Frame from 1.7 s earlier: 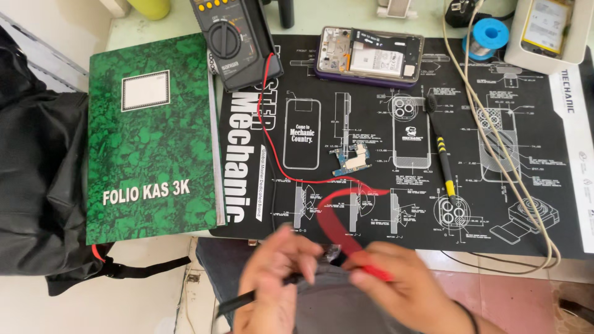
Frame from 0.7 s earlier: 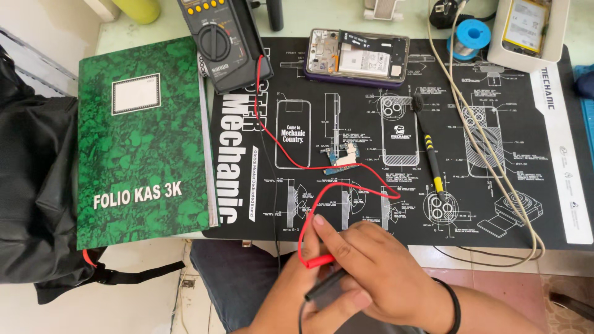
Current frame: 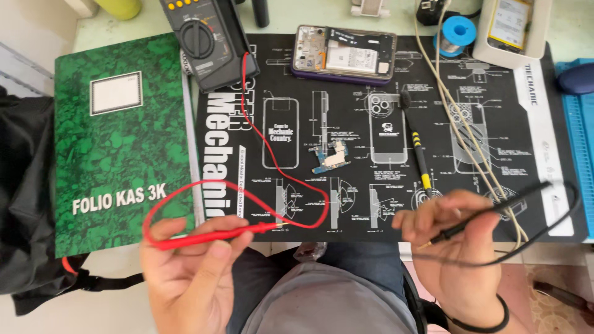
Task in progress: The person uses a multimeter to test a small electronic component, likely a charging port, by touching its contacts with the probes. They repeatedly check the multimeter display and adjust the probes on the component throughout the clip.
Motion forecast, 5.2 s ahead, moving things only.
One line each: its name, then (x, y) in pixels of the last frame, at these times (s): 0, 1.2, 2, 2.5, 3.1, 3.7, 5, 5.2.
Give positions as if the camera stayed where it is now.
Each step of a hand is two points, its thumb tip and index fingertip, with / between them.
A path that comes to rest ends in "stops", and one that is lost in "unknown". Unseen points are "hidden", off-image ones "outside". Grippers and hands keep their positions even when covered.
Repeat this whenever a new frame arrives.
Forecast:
red multimeter probe: (215, 237) (233, 189) (277, 189) (285, 197) (294, 213) (299, 221) (311, 221) (311, 221)
black multimeter probe: (481, 215) (449, 196) (384, 193) (397, 224) (392, 246) (392, 247) (377, 244) (377, 244)
small blue circuit board: (331, 158) (331, 158) (318, 169) (321, 167) (325, 162) stops
left hand: (203, 250)/(188, 226) (264, 191)/(227, 178) (303, 192)/(274, 179) (309, 197)/(283, 184) (318, 211)/(291, 199) (325, 215)/(299, 208) (330, 222)/(299, 223) (331, 222)/(302, 223)
right hand: (498, 222)/(444, 210) (413, 198)/(414, 188) (361, 184)/(359, 165) (386, 202)/(361, 204) (362, 226)/(376, 220) (362, 228)/(378, 223) (354, 227)/(370, 226) (353, 227)/(370, 225)

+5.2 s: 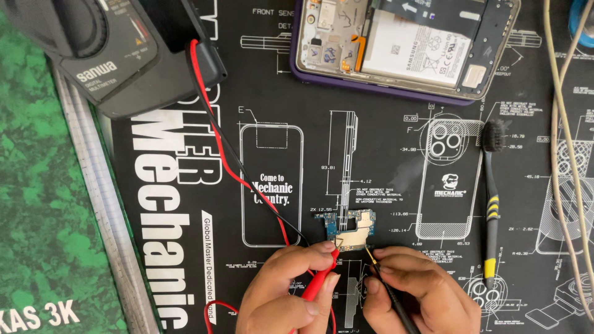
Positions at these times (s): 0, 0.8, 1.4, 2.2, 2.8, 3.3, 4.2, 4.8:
red multimeter probe: (316, 283) (319, 283) (315, 281) outside outside outside outside outside
black multimeter probe: (397, 304) (392, 304) (391, 300) (381, 330) outside (399, 333) (386, 333) (394, 327)
left hand: (341, 277)/(305, 296) (343, 274)/(308, 300) (341, 267)/(306, 294) outside outside/(366, 323) (332, 333)/(363, 311) outside/(364, 321) (330, 329)/(340, 322)
right hand: (367, 272)/(389, 275) (363, 268)/(389, 278) (378, 291)/(390, 279) (379, 333)/(387, 324) outside/(411, 319) outside/(411, 319) outside/(409, 329) (409, 327)/(407, 313)

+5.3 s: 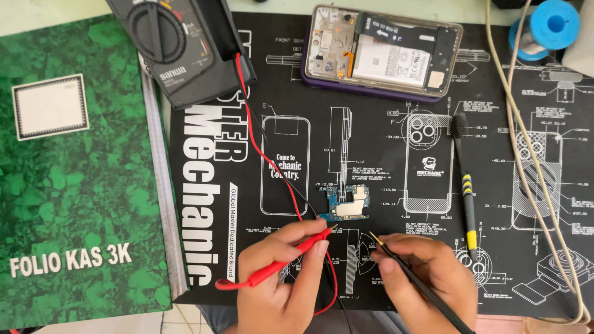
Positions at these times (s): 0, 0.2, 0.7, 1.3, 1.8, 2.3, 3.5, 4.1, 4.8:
red multimeter probe: (290, 256) (299, 248) (304, 265) (305, 266) (312, 257) (306, 255) (323, 282) (323, 290) (326, 258)
black multimeter probe: (423, 289) (414, 287) (394, 285) (394, 285) (386, 263) (392, 274) (389, 294) (390, 304) (384, 285)
left hand: (321, 250)/(289, 247) (326, 241)/(298, 239) (335, 247)/(306, 253) (335, 249)/(307, 254) (338, 240)/(315, 247) (335, 244)/(310, 246) (347, 268)/(334, 286) (343, 277)/(334, 262) (347, 252)/(316, 264)
right hand: (387, 261)/(395, 248) (380, 259)/(388, 248) (366, 259)/(385, 255) (364, 257)/(383, 253) (366, 243)/(380, 240) (364, 252)/(382, 246) (373, 273)/(394, 275) (377, 284)/(394, 283) (373, 280)/(383, 275)

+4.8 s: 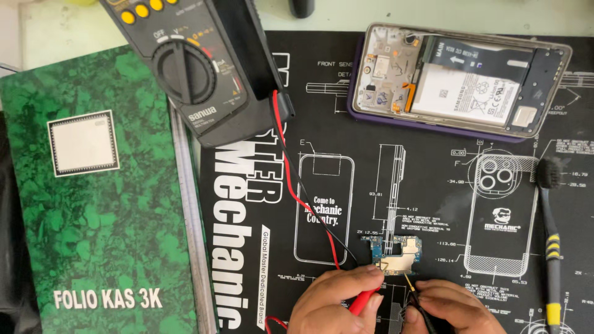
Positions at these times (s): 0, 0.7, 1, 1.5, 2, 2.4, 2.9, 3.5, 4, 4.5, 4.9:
red multimeter probe: (363, 299) (344, 310) (344, 305) (344, 314) (344, 314) (352, 294) (354, 279) (380, 249) (382, 255) (380, 257) (373, 268)
black multimeter probe: (422, 312) (431, 326) (437, 328) (439, 333) outside (428, 302) (420, 278) (427, 232) (433, 235) (434, 242) (434, 254)
left hand: (387, 293)/(353, 307) (379, 289)/(347, 303) (379, 290)/(349, 296) (378, 291)/(349, 300) (377, 292)/(349, 302) (383, 282)/(356, 290) (380, 266)/(354, 277) (405, 249)/(390, 254) (404, 254)/(386, 260) (401, 256)/(383, 271) (397, 258)/(377, 269)
right hand: (410, 305)/(421, 300) (403, 293)/(428, 294) (405, 294)/(428, 293) (404, 296)/(431, 294) (403, 296)/(432, 297) (406, 276)/(426, 278) (406, 260)/(424, 262) (414, 233)/(430, 228) (415, 237)/(430, 227) (413, 233)/(425, 221) (420, 241)/(444, 235)

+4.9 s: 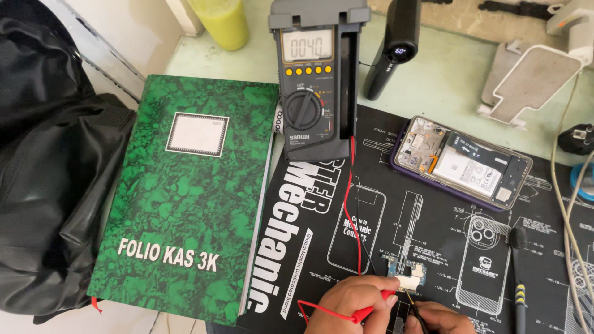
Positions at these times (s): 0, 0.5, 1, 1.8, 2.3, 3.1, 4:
red multimeter probe: (373, 305) (371, 308) (373, 302) (388, 280) (387, 278) (383, 274) (327, 252)
black multimeter probe: (419, 317) (419, 324) (391, 275) (317, 150) (307, 146) (327, 128) (430, 226)
gray digital multimeter: (314, 83) (314, 83) (314, 83) (322, 76) stops
left hand: (394, 301)/(377, 306) (394, 303)/(375, 303) (395, 300)/(381, 298) (405, 277)/(399, 270) (404, 275)/(395, 272) (401, 274)/(393, 270) (331, 234)/(320, 260)
right hand: (407, 302)/(430, 300) (409, 309)/(427, 311) (454, 327)/(448, 307) (313, 118)/(310, 96) (300, 119)/(302, 64) (320, 103)/(337, 106) (426, 238)/(424, 212)

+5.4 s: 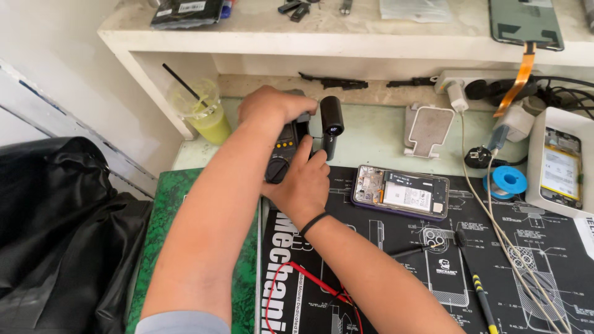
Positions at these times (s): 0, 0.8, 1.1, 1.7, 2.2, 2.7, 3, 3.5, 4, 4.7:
gray digital multimeter: (289, 148) (282, 152) (284, 150) (277, 152) (281, 153) (280, 153) (281, 152) stops
left hand: (317, 111)/(286, 111) (311, 101)/(287, 109) (313, 100)/(291, 111) (315, 83)/(301, 102) (312, 110)/(278, 112) (309, 108)/(274, 107) (323, 101)/(276, 115) (298, 83)/(267, 103) (269, 121)/(263, 92) (243, 122)/(216, 96)
right hand: (258, 185)/(311, 135) (259, 187)/(305, 127) (259, 185)/(306, 127) (258, 187)/(301, 132) (258, 186)/(300, 132) (257, 187)/(298, 132) (259, 186)/(302, 132) (259, 185)/(302, 127) (260, 185)/(305, 123) (274, 195)/(304, 142)

